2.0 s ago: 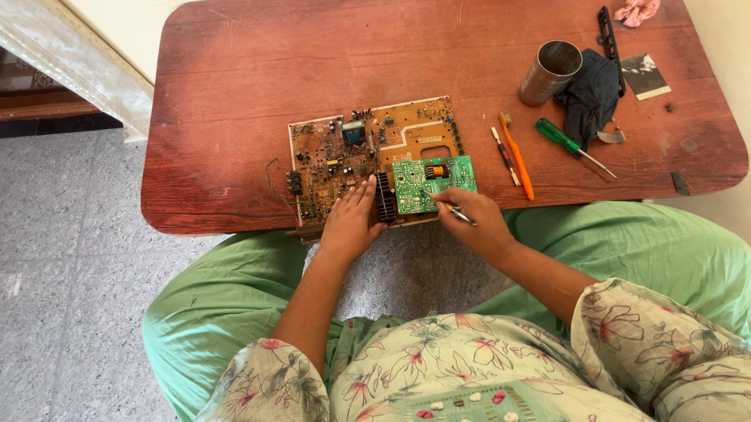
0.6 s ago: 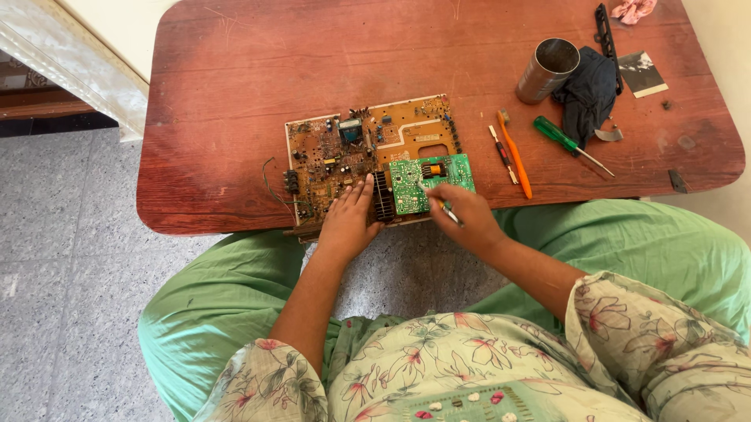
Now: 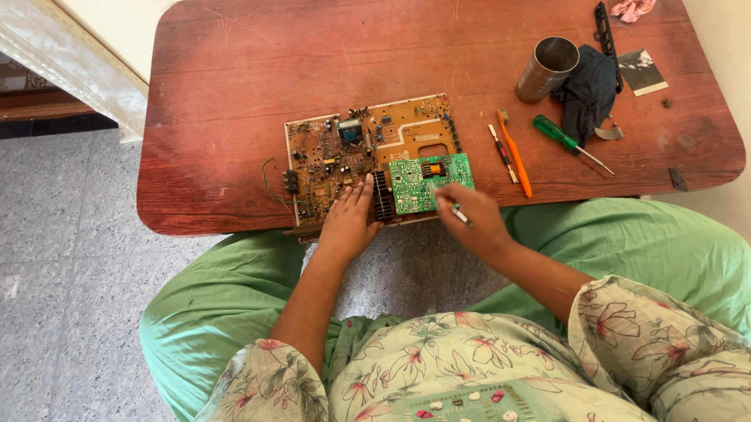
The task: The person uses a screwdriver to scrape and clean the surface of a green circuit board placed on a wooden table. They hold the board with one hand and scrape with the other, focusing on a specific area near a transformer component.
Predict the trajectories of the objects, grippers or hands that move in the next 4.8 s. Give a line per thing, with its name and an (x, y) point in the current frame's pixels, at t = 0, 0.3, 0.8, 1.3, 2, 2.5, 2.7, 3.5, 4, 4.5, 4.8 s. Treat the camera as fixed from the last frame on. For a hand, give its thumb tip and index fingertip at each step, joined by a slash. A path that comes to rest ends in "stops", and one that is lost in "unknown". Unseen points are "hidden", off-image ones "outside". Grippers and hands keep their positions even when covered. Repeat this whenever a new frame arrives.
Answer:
small yellow and black screwdriver: (453, 207) (456, 202) (462, 201) (447, 217) (444, 211) (446, 181) (447, 190) (449, 195) (442, 211) (468, 191) (467, 193)
left hand: (381, 226)/(369, 175) (380, 226)/(368, 175) (382, 226)/(370, 175) (381, 226)/(370, 175) (384, 229)/(369, 177) (386, 227)/(370, 176) (387, 228)/(371, 177) (397, 223)/(399, 203) (402, 225)/(408, 212) (406, 232)/(409, 210) (407, 236)/(408, 211)
right hand: (440, 201)/(438, 194) (445, 196)/(444, 189) (448, 200)/(447, 193) (436, 211)/(434, 202) (427, 213)/(422, 207) (435, 181)/(430, 173) (437, 191)/(431, 188) (439, 200)/(436, 190) (435, 210)/(431, 203) (457, 191)/(454, 188) (456, 187)/(455, 191)

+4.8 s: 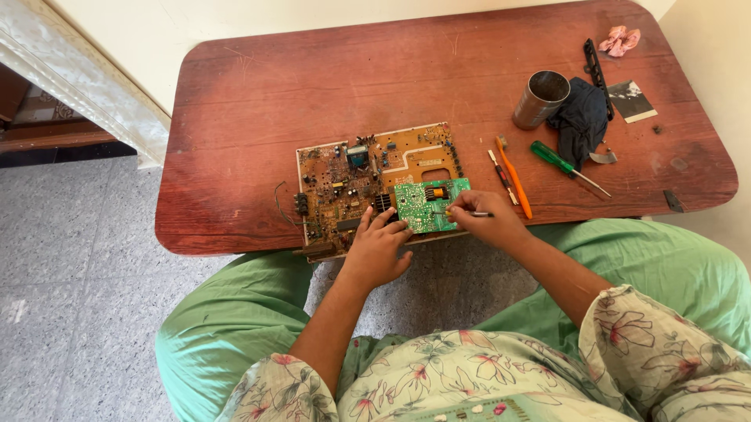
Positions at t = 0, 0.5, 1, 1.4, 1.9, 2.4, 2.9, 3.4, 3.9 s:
small yellow and black screwdriver: (465, 212) (481, 209) (494, 214) (496, 206) (486, 210) (490, 208) (495, 206) (487, 241) (473, 223)
left hand: (408, 254)/(409, 230) (408, 254)/(410, 230) (409, 253)/(409, 230) (407, 253)/(413, 233) (407, 256)/(417, 234) (406, 258)/(413, 232) (404, 259)/(413, 233) (400, 255)/(404, 214) (401, 252)/(401, 218)
right hand: (454, 207)/(453, 211) (465, 214)/(467, 212) (488, 213)/(490, 211) (480, 212)/(481, 215) (473, 214)/(476, 218) (476, 211)/(478, 216) (478, 211)/(478, 216) (476, 245)/(471, 237) (462, 223)/(463, 216)

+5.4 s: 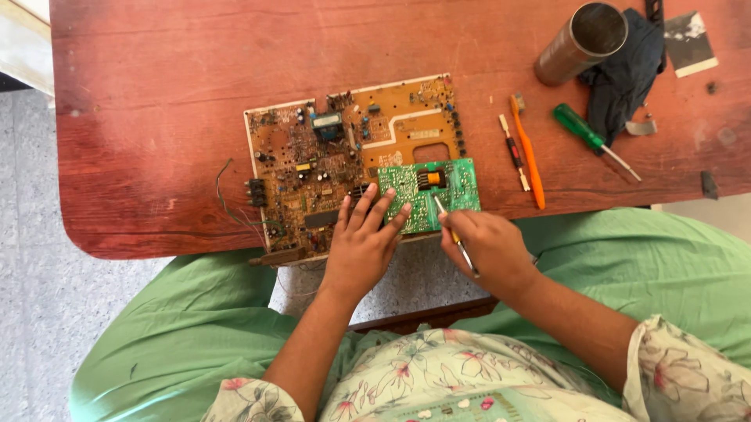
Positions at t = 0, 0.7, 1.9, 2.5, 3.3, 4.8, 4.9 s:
small yellow and black screwdriver: (456, 238) (455, 224) (453, 232) (461, 234) (449, 250) (441, 262) (443, 262)
right hand: (442, 231)/(442, 217) (444, 225)/(443, 215) (440, 230)/(441, 218) (445, 230)/(447, 219) (438, 248)/(439, 236) (433, 258)/(433, 246) (430, 259)/(431, 249)

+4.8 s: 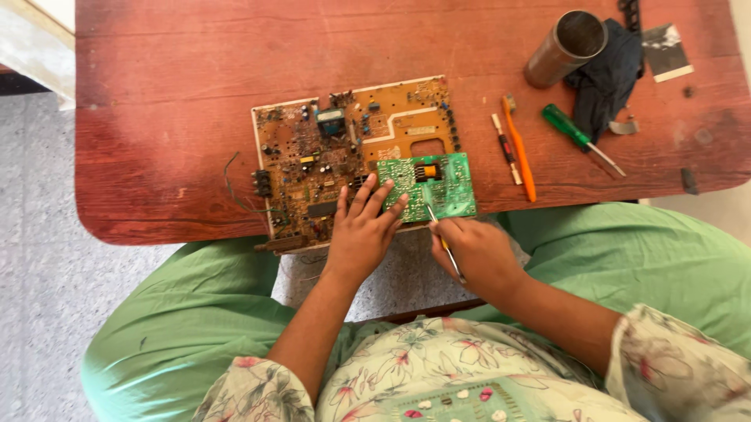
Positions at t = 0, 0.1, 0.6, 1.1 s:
small yellow and black screwdriver: (445, 244) (446, 244) (444, 225) (447, 225)
right hand: (437, 241)/(436, 229) (434, 242)/(435, 231) (435, 225)/(436, 214) (437, 225)/(440, 218)

